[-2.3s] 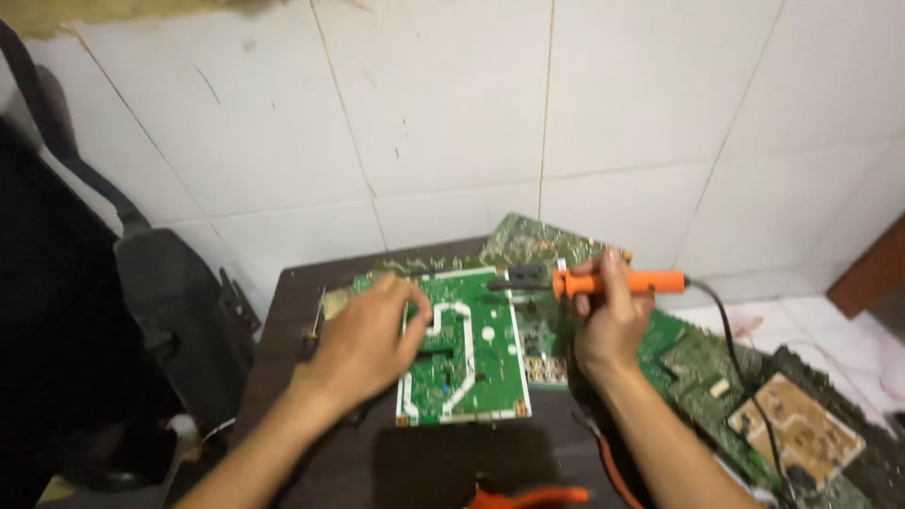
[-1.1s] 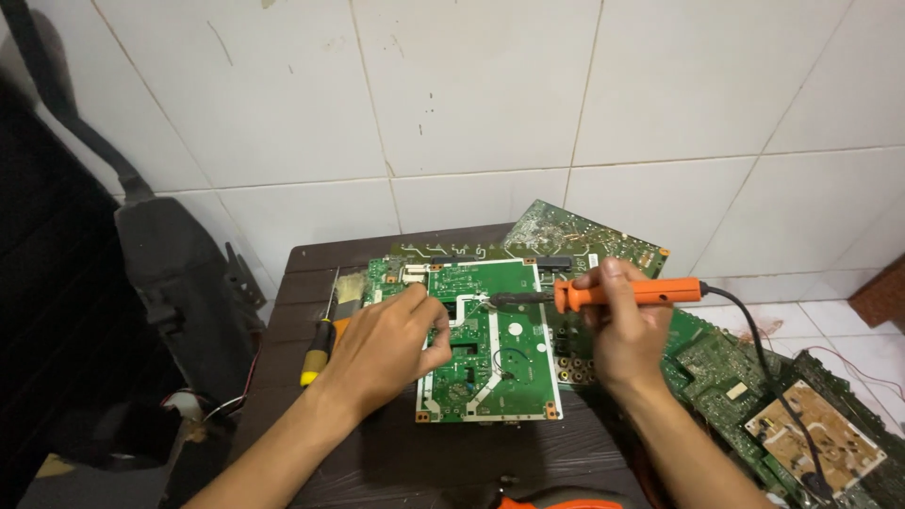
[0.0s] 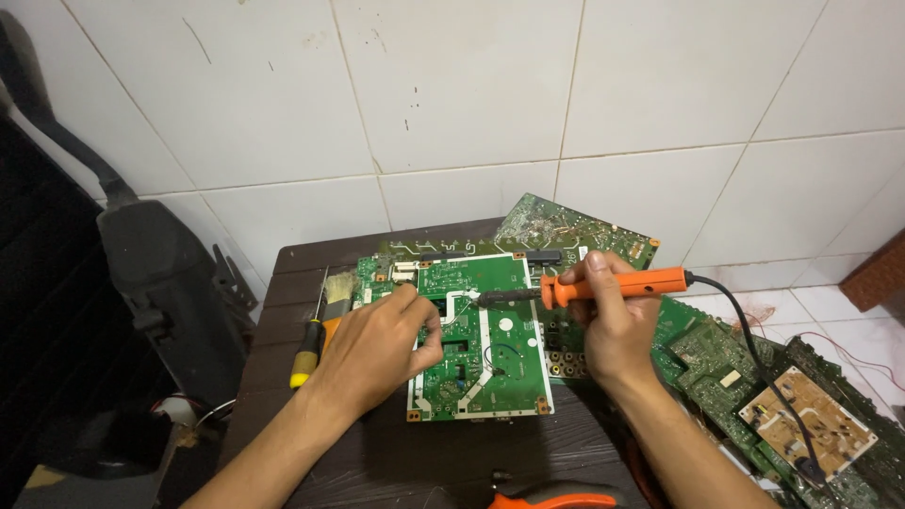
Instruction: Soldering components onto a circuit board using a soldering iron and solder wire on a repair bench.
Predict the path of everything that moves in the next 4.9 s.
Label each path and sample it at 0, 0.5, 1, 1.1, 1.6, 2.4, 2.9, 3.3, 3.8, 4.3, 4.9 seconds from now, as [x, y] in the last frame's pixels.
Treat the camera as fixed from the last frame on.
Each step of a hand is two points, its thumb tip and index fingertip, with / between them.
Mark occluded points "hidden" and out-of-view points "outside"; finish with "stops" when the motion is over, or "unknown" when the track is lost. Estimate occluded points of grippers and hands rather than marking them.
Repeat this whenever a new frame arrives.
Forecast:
thin silver solder wire: [454, 318] [454, 319] [454, 319] [455, 318] [454, 318] [453, 319] [453, 318] [454, 318] [444, 342] [439, 393] [432, 468]
left hand: [427, 332]/[426, 329] [427, 331]/[428, 330] [428, 330]/[429, 330] [429, 329]/[429, 329] [428, 330]/[429, 329] [429, 329]/[428, 327] [429, 329]/[428, 328] [429, 328]/[428, 327] [425, 338]/[423, 337] [426, 439]/[429, 440] [415, 293]/[447, 276]

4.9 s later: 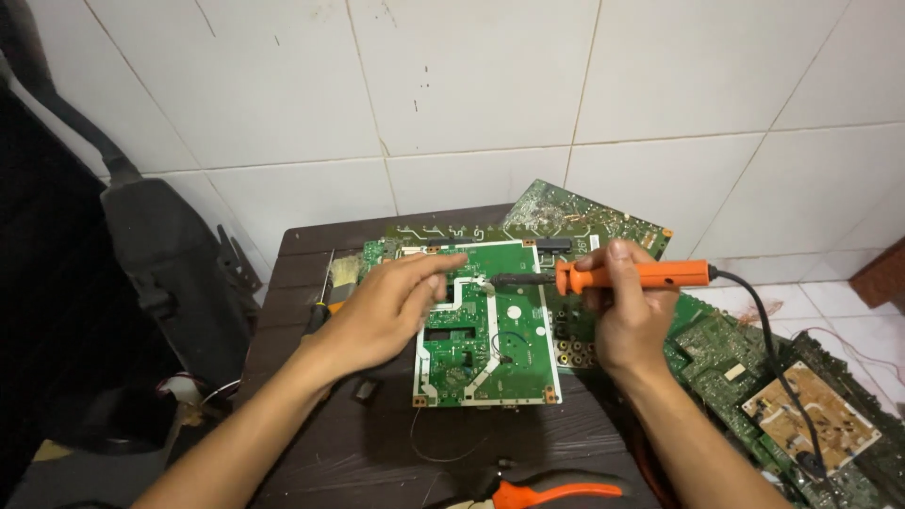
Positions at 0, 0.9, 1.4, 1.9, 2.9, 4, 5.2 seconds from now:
left hand: [426, 280]/[458, 264] [449, 266]/[463, 247] [438, 276]/[471, 251] [449, 276]/[460, 267] [446, 287]/[463, 279] [456, 293]/[465, 282] [458, 295]/[466, 284]
right hand: [627, 242]/[587, 266] [652, 246]/[610, 266] [636, 249]/[594, 270] [636, 247]/[596, 268] [619, 251]/[586, 273] stops

